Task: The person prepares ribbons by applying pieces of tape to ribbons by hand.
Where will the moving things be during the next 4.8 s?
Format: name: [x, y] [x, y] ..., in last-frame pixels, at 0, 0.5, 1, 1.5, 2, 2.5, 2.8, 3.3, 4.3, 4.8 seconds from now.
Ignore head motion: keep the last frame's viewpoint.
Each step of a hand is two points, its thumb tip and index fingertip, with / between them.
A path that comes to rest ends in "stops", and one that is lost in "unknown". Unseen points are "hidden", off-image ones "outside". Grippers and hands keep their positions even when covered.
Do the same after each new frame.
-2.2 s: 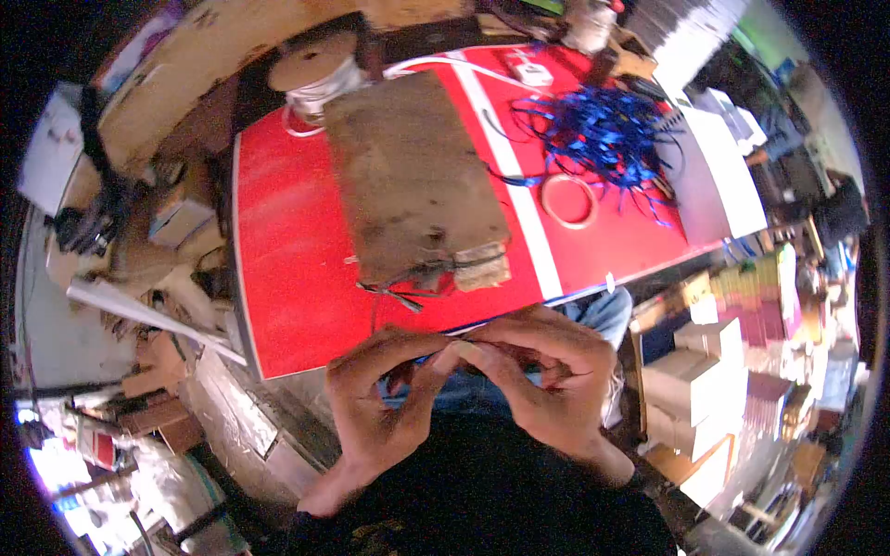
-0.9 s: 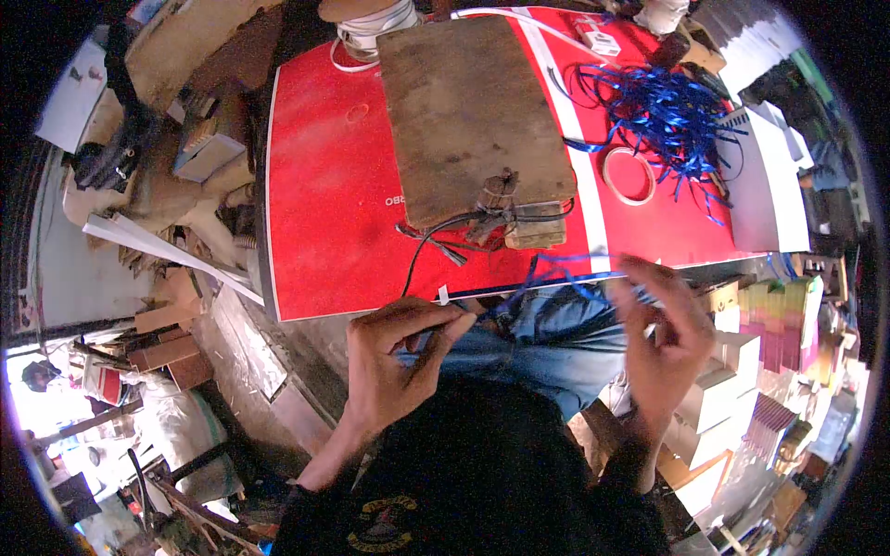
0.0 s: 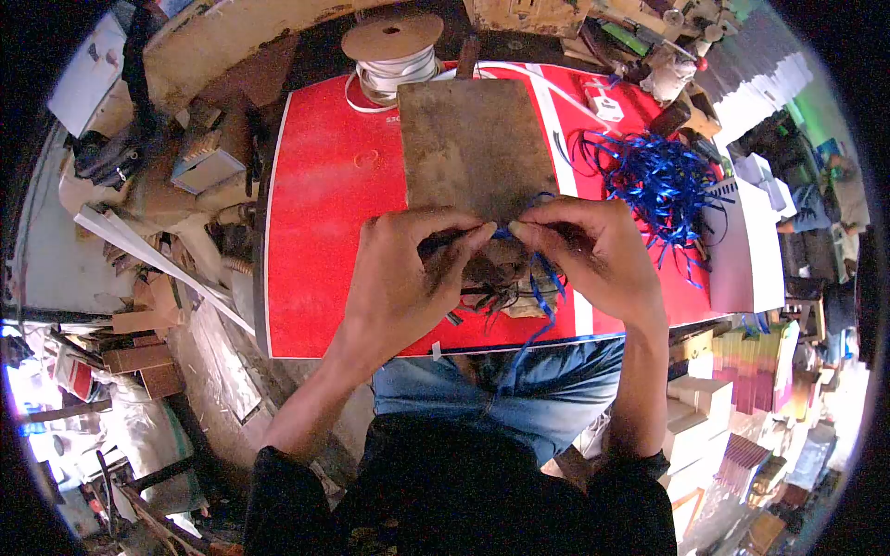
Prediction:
long blue satin ribbon: [502, 232] [494, 197] [472, 230] [495, 363] [549, 355] [532, 346] [533, 344] [520, 386] [497, 193] [484, 231]
left hand: [484, 241]/[475, 229] [471, 201]/[463, 194] [454, 233]/[458, 222] [476, 366]/[472, 354] [442, 383]/[442, 376] [419, 368]/[416, 360] [422, 368]/[420, 361] [496, 393]/[507, 381] [469, 203]/[471, 190] [459, 237]/[470, 223]
right hand: [523, 233]/[523, 229] [515, 195]/[512, 191] [556, 242]/[555, 234] [564, 337]/[570, 308] [631, 344]/[632, 337] [642, 331]/[649, 325] [642, 334]/[648, 329] [535, 398]/[536, 378] [518, 193]/[515, 187] [538, 231]/[524, 223]

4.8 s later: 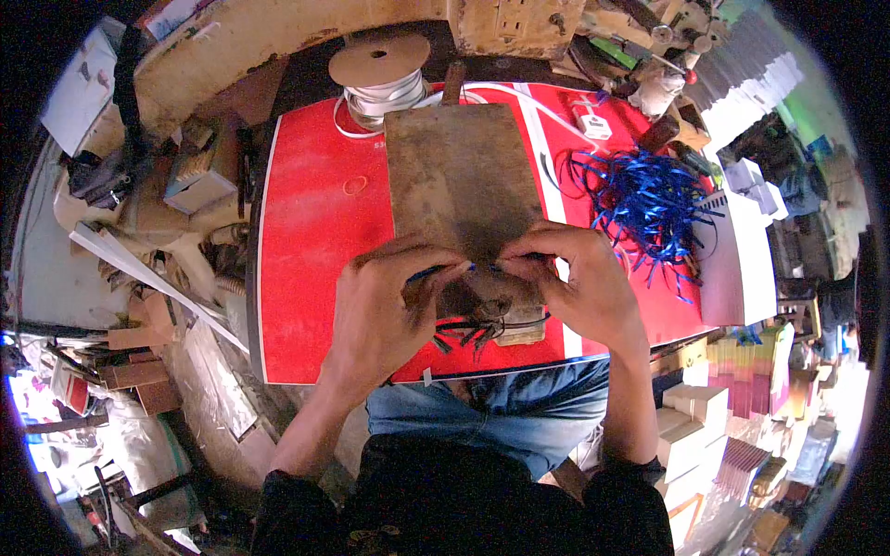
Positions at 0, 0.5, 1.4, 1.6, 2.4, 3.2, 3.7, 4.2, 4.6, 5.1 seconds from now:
long blue satin ribbon: [469, 267] [468, 385] [534, 372] [521, 371] [508, 434] [481, 234] [479, 239] [476, 225] [441, 207] [355, 412]
cut blue ribbon piece: [501, 267] [647, 216] hidden hidden hidden hidden hidden hidden hidden hidden
left hand: [444, 273]/[455, 259] [441, 390]/[444, 369] [411, 397]/[414, 388] [407, 393]/[406, 383] [485, 436]/[492, 430] [461, 242]/[455, 230] [454, 245]/[455, 232] [457, 229]/[454, 216] [424, 214]/[433, 197] [410, 413]/[402, 357]
right hand: [523, 264]/[509, 257] [650, 245]/[654, 212] [631, 356]/[636, 349] [631, 350]/[635, 343] [525, 435]/[529, 420] [500, 234]/[503, 228] [499, 241]/[502, 235] [498, 223]/[497, 218] [511, 201]/[515, 198] [554, 358]/[572, 263]

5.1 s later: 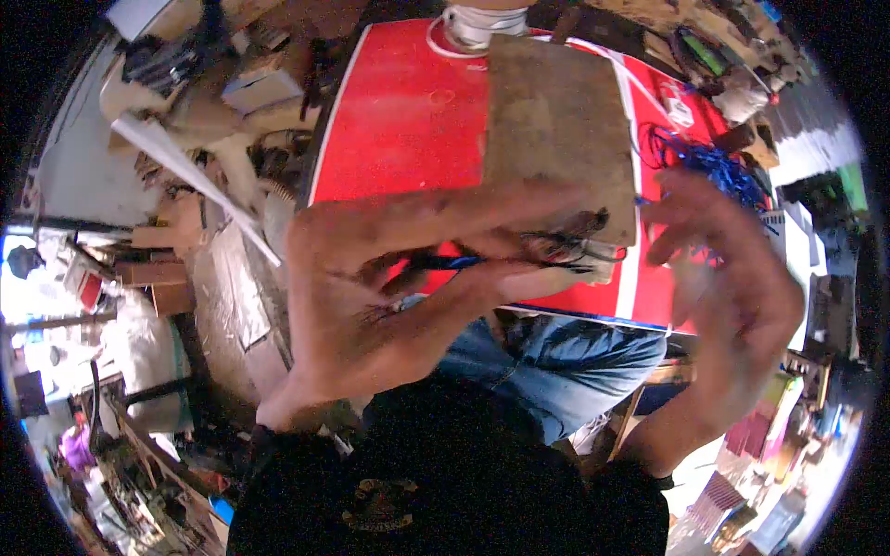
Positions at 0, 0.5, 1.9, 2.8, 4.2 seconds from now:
long blue satin ribbon: [456, 261] [370, 388] [570, 317] [593, 191] [477, 202]
left hand: [522, 272]/[532, 204] [459, 419]/[457, 318] [456, 307]/[459, 299] [568, 189]/[571, 175] [528, 210]/[532, 190]
right hand: [688, 230]/[690, 172] [527, 439]/[539, 384] [671, 330]/[681, 323] [615, 205]/[612, 193] [727, 151]/[727, 142]

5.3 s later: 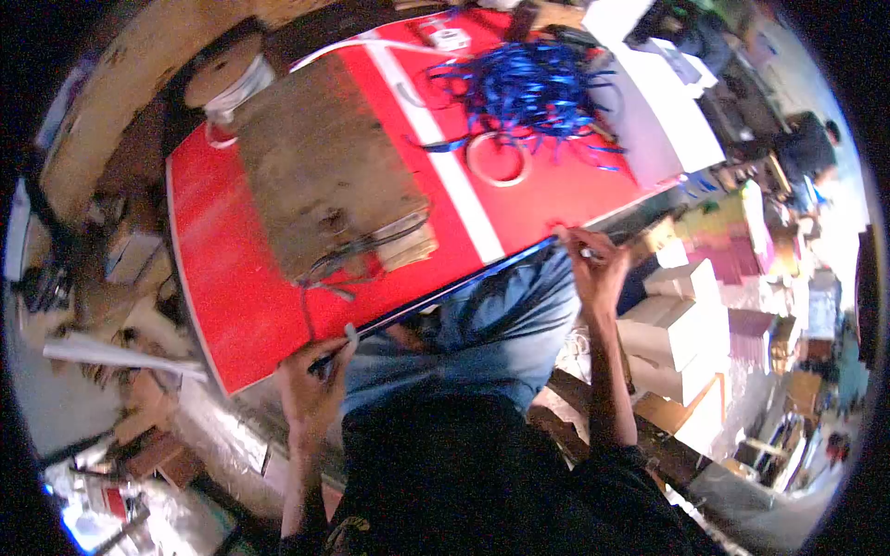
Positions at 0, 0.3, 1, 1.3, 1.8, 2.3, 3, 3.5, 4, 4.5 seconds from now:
long blue satin ribbon: [456, 286] [446, 290] [383, 341] [335, 256] [316, 181] [306, 148] [234, 306] [402, 354] [457, 287] [440, 291]
left hand: [353, 346]/[346, 342] [343, 343]/[339, 336] [357, 363]/[357, 342] [306, 290]/[304, 262] [294, 196]/[293, 186] [290, 162]/[286, 156] [268, 286]/[263, 261] [399, 362]/[390, 352] [348, 354]/[342, 347] [339, 348]/[336, 344]
right hand: [565, 236]/[571, 231] [559, 234]/[564, 226] [398, 347]/[389, 311] [363, 265]/[356, 240] [337, 174]/[338, 167] [321, 140]/[321, 137] [486, 2]/outside [419, 347]/[418, 330] [565, 234]/[570, 229] [563, 235]/[565, 225]

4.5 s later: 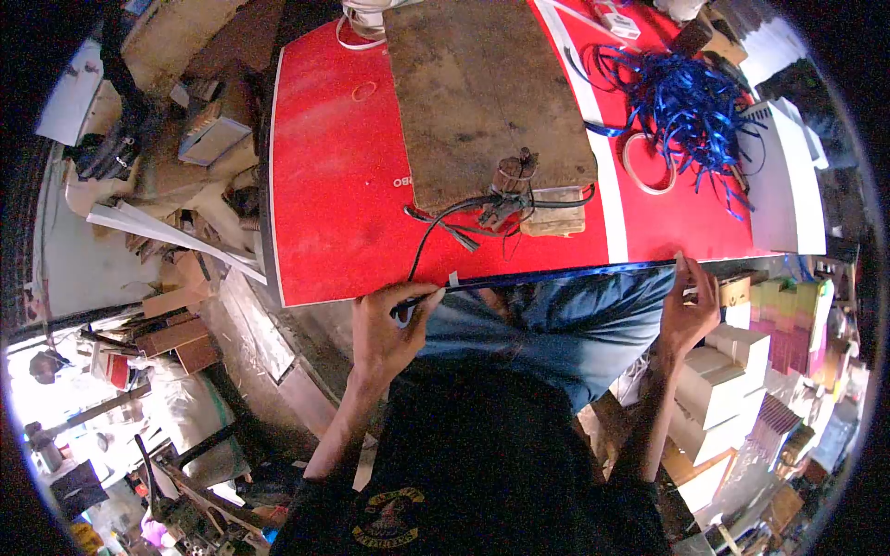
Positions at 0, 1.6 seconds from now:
long blue satin ribbon: [560, 274] [492, 88]
left hand: [436, 296]/[432, 290] [458, 98]/[464, 86]
right hand: [684, 263]/[689, 255] [519, 88]/[514, 81]

